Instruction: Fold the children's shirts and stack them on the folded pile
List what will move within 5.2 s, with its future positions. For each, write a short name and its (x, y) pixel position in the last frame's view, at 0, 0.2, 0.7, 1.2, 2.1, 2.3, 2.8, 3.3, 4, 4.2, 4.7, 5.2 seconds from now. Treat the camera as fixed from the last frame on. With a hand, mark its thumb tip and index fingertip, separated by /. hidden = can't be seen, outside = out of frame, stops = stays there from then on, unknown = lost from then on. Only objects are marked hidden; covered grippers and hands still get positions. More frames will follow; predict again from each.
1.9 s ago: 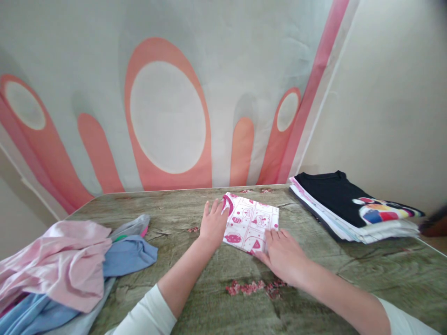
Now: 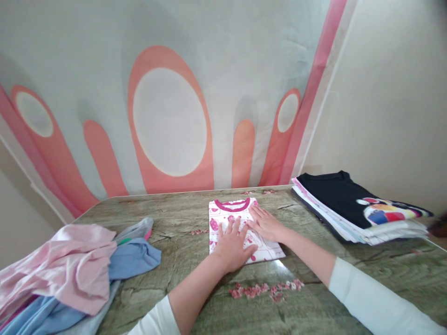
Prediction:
right hand: (249, 223)/(250, 209) (250, 210)/(254, 201) unknown

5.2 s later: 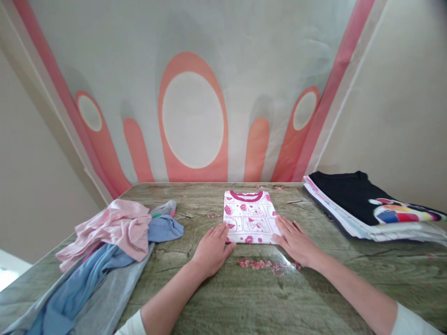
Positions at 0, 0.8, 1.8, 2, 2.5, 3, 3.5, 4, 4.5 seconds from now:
left hand: (234, 245)/(232, 228) (219, 233)/(222, 228) (223, 236)/(223, 228) (223, 236)/(223, 229) (224, 237)/(224, 229) (228, 238)/(224, 227) (232, 243)/(228, 227) (227, 240)/(226, 227) (278, 236)/(282, 224)
right hand: (275, 238)/(275, 219) (272, 249)/(266, 228) (291, 227)/(285, 223) (291, 232)/(285, 226) (288, 233)/(282, 225) (288, 245)/(281, 225) (288, 242)/(280, 225) (290, 248)/(280, 225) (296, 251)/(287, 221)

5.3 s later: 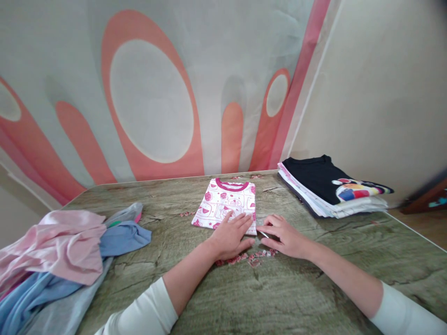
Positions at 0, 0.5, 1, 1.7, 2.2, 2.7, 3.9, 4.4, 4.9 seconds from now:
right hand: (263, 242)/(256, 232) (264, 250)/(253, 235) (266, 230)/(257, 223) (256, 206)/(254, 195) (250, 206)/(254, 195) (244, 217)/(239, 202) (207, 200)/(206, 192) stops

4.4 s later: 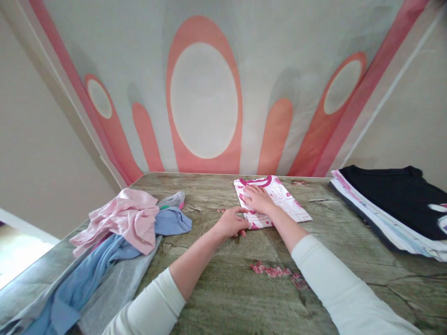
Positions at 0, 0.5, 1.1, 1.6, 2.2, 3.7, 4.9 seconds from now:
white shirt with pink print and collar: (270, 201) (269, 201) (269, 200) (270, 201) (270, 203) (263, 213) (264, 212)
left hand: (253, 226)/(250, 215) (251, 228)/(252, 228) (268, 251)/(264, 225) (270, 256)/(259, 227) (271, 260)/(260, 228) (276, 258)/(276, 234) (278, 260)/(277, 233)
right hand: (243, 197)/(244, 189) (243, 197)/(243, 189) (243, 197)/(243, 189) (244, 197)/(245, 189) (239, 204)/(237, 195) (262, 210)/(264, 196) (297, 225)/(300, 209)

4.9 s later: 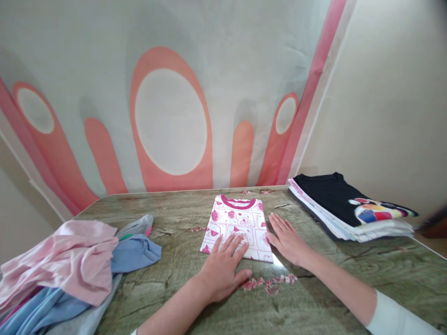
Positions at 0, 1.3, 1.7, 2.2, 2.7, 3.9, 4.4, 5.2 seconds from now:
white shirt with pink print and collar: (237, 227) (237, 238) (248, 235) (252, 241) (261, 244) (344, 184) (336, 189) (319, 201)
left hand: (252, 274)/(250, 247) (224, 212)/(221, 204) (217, 212)/(213, 204) (219, 220)/(218, 214) (224, 220)/(220, 222) (298, 165)/(295, 165) (291, 196)/(278, 190) (235, 262)/(238, 256)
right hand: (267, 235)/(269, 218) (257, 260)/(248, 236) (259, 253)/(250, 232) (280, 231)/(278, 219) (283, 246)/(292, 246) (380, 180)/(381, 178) unknown

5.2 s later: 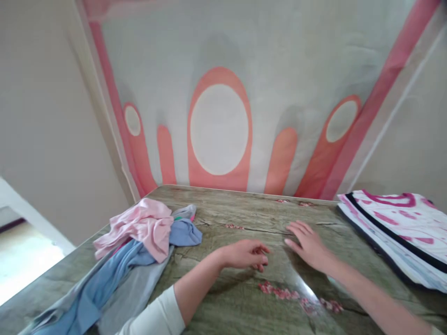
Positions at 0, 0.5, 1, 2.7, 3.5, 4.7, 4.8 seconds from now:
light pink shirt: (141, 227) (127, 230) (147, 205) (161, 212) stops
light blue shirt: (124, 262) (124, 262) (124, 262) (223, 266) (265, 238) stops
left hand: (270, 261)/(273, 257) (176, 231)/(168, 207) (149, 199)/(142, 196) (229, 208)/(234, 200) (214, 236)/(218, 224) (231, 219)/(227, 212) (221, 214)/(219, 207)
right hand: (288, 240)/(287, 229) (258, 241)/(254, 232) (257, 241)/(254, 232) (254, 244)/(246, 230) (302, 220)/(304, 211) (315, 225)/(321, 223) (313, 226)/(320, 226)

